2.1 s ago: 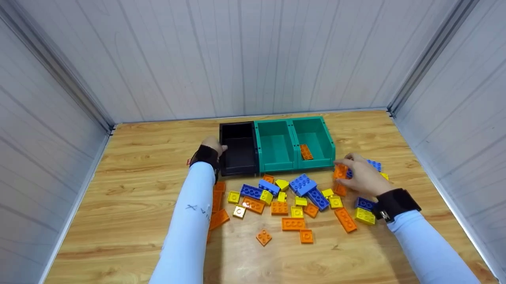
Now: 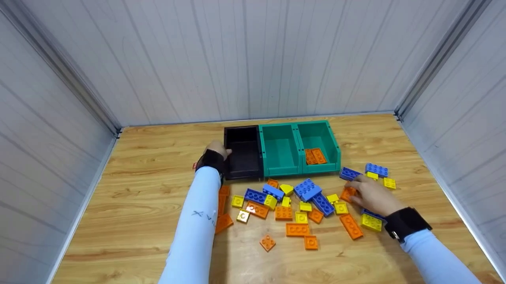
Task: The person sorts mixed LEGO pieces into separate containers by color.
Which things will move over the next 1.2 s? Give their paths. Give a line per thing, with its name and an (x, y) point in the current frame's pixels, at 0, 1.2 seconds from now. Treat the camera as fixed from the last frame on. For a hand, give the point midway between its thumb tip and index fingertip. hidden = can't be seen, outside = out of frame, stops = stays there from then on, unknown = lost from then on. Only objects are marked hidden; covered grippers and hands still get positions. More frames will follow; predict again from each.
small orange square LEGO piece: (349, 193) (333, 170)
right hand: (344, 191) (328, 171)

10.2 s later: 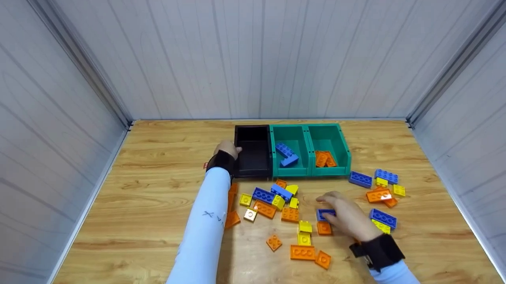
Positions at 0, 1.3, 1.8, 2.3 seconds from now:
blue rectangular LEGO brick: (327, 215) (330, 219) (309, 182) hidden
right hand: (316, 206) (323, 214) (307, 177) unknown

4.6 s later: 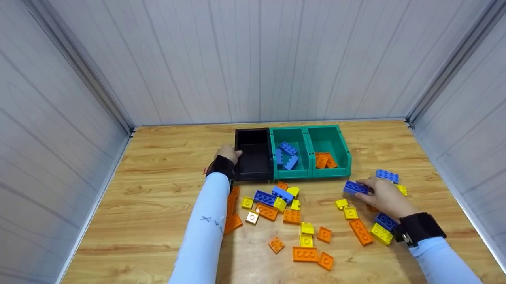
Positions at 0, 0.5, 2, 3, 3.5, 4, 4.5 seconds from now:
blue rectangular LEGO brick: (357, 189) (330, 168) (289, 154) stops
yellow square LEGO piece: (350, 214) (350, 214) (350, 214) (351, 212) (345, 206) (275, 167) hidden
right hand: (352, 186) (325, 166) (314, 167) (343, 210) (334, 204) (270, 168) unknown

